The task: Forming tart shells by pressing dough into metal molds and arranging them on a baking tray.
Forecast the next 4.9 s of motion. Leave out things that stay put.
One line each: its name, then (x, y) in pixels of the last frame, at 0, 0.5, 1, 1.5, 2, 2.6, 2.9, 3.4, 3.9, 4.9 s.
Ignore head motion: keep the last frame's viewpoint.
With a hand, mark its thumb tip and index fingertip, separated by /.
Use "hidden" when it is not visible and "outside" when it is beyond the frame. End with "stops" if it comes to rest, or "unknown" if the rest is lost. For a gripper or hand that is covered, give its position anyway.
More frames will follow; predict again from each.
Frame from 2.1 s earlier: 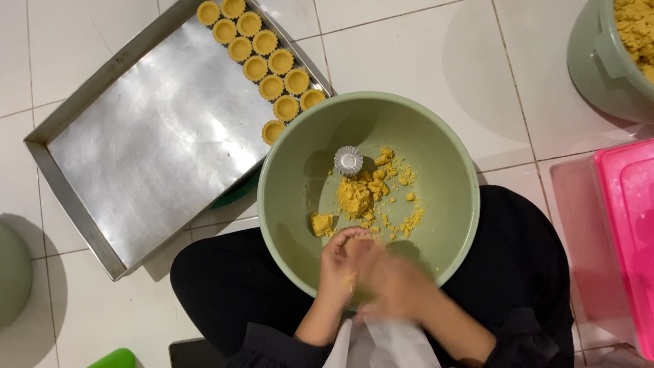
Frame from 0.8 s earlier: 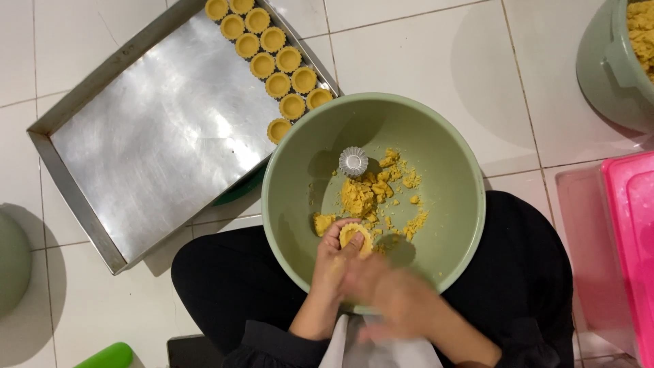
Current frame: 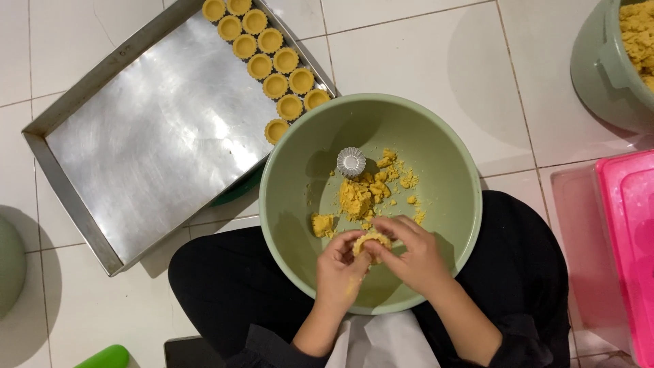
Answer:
fluted metal tart mold lined with dough: (372, 247) (374, 250) (375, 251) (372, 252) (373, 257) (370, 264) (363, 268) (366, 271) (371, 264) (372, 275)
left hand: (368, 251)/(362, 234) (368, 256)/(373, 221) (367, 258)/(375, 224) (367, 260)/(370, 226) (363, 264)/(372, 226) (366, 270)/(373, 234) (366, 266)/(362, 226) (364, 257)/(374, 215) (350, 242)/(377, 217) (348, 254)/(376, 242)
right hand: (375, 244)/(375, 225) (371, 247)/(372, 234) (371, 250)/(373, 234) (372, 249)/(374, 237) (372, 255)/(373, 242) (369, 261)/(371, 249) (365, 286)/(367, 235) (370, 295)/(350, 225) (388, 303)/(370, 211) (369, 284)/(349, 225)

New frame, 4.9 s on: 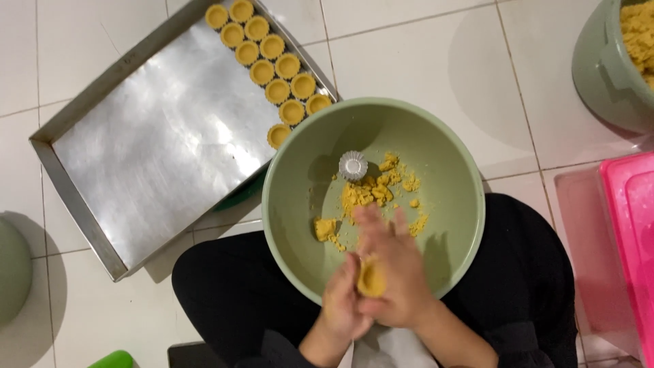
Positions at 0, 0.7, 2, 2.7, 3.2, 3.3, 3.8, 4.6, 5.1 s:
fluted metal tart mold lined with dough: (371, 277) (360, 274) (360, 275) (355, 265) (354, 263) (354, 263) (367, 280) (371, 280) (377, 283)
left hand: (347, 256)/(375, 244) (337, 247)/(369, 223) (322, 238)/(366, 255) (310, 236)/(364, 250) (320, 234)/(365, 234) (322, 236)/(362, 222) (345, 263)/(369, 232) (348, 259)/(373, 241) (359, 271)/(377, 244)
right hand: (366, 287)/(347, 228) (362, 273)/(337, 231) (354, 268)/(353, 257) (349, 268)/(389, 207) (350, 282)/(374, 213) (352, 287)/(356, 232) (389, 304)/(349, 249) (407, 284)/(357, 230) (373, 295)/(351, 239)

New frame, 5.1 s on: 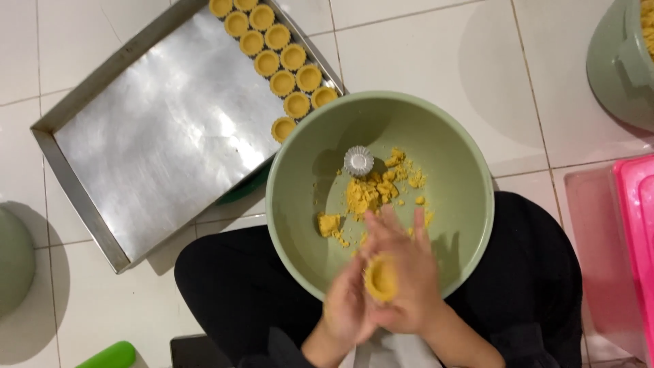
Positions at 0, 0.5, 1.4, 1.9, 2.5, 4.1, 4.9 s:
fluted metal tart mold lined with dough: (381, 278) (382, 272) (365, 270) (366, 270) (359, 264) (271, 125) (256, 107)
left hand: (362, 266)/(381, 238) (359, 256)/(389, 228) (327, 238)/(366, 246) (331, 236)/(364, 248) (319, 232)/(366, 249) (271, 130)/(271, 118) (233, 123)/(235, 116)
right hand: (378, 292)/(355, 233) (383, 301)/(359, 232) (366, 266)/(360, 249) (364, 263)/(359, 249) (356, 271)/(393, 207) unknown

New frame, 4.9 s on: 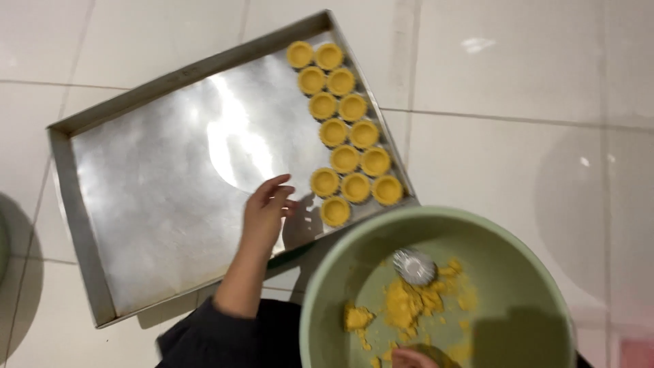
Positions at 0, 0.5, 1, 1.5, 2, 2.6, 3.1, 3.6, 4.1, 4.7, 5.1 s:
fluted metal tart mold: (416, 268) (416, 268) (416, 268) (416, 268) (416, 268) (416, 268) (416, 268) (416, 268) (416, 268) (409, 339) outside
left hand: (285, 195)/(287, 183) (321, 326)/(330, 307) (341, 321)/(345, 306) (342, 315)/(344, 300) (377, 331)/outside outside outside/(374, 358) outside/(404, 353) outside/(381, 351) outside/(379, 342) outside/(406, 363)

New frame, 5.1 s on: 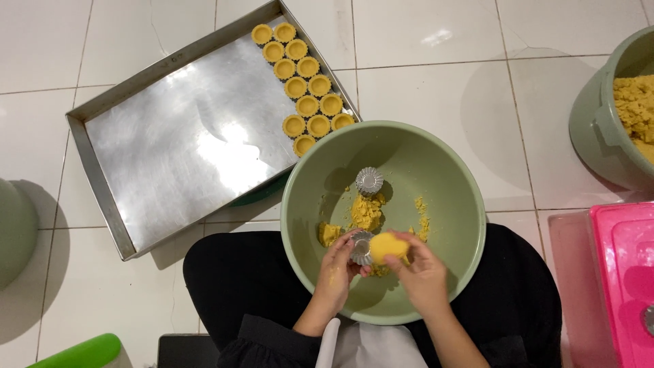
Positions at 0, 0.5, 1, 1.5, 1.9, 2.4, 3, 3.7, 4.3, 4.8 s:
fluted metal tart mold: (362, 248) (367, 254) (367, 252) (370, 259) (369, 261) (372, 261) (373, 258) (372, 261) (377, 266) (374, 260)
lump of yellow dough: (388, 247) (366, 254) (366, 251) (368, 257) (367, 259) (369, 260) (370, 257) (370, 262) (374, 266) (371, 259)
left hand: (351, 244)/(361, 230) (365, 264)/(367, 241) (364, 258)/(366, 242) (364, 263)/(362, 250) (366, 263)/(363, 248) (366, 265)/(364, 250) (367, 263)/(365, 248) (365, 266)/(369, 247) (370, 273)/(377, 253) (373, 263)/(373, 251)
right hand: (388, 260)/(396, 236) (367, 265)/(372, 234) (374, 260)/(372, 237) (376, 260)/(375, 241) (377, 260)/(375, 243) (375, 259)/(377, 244) (377, 258)/(380, 243) (376, 260)/(381, 246) (374, 266)/(381, 251) (373, 336)/(376, 272)

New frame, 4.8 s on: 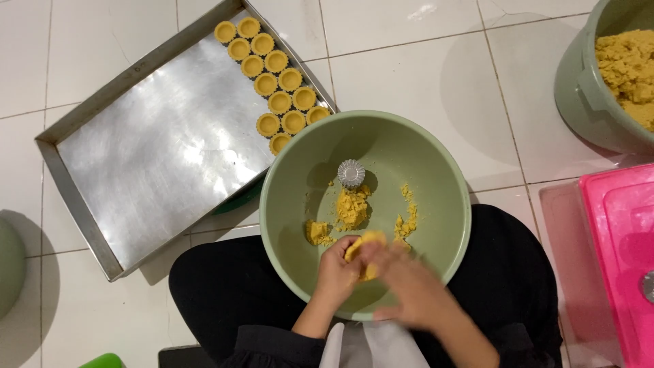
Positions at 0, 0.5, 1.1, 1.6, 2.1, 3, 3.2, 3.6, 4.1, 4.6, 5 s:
fluted metal tart mold: (366, 255) (363, 261) (361, 253) (365, 257) (365, 258) (358, 255) (361, 257) (355, 253) (354, 254) (352, 252) (370, 254)
lump of yellow dough: (366, 252) (361, 261) (360, 250) (365, 257) (365, 258) (356, 254) (361, 257) (352, 252) (354, 254) (352, 252) (370, 254)
left hand: (367, 256)/(367, 243) (376, 259)/(375, 245) (370, 255)/(368, 243) (366, 258)/(367, 243) (369, 259)/(364, 241) (369, 257)/(364, 244) (367, 258)/(362, 243) (365, 254)/(360, 241) (359, 258)/(356, 239) (357, 249)/(354, 240) (367, 258)/(365, 239)
right hand: (372, 332)/(371, 266) (368, 324)/(365, 269) (364, 318)/(363, 253) (361, 325)/(359, 270) (359, 330)/(359, 293) (363, 320)/(361, 255) (364, 311)/(364, 252) (361, 320)/(359, 275) (359, 312)/(359, 260) (360, 314)/(361, 255) (372, 250)/(375, 237)

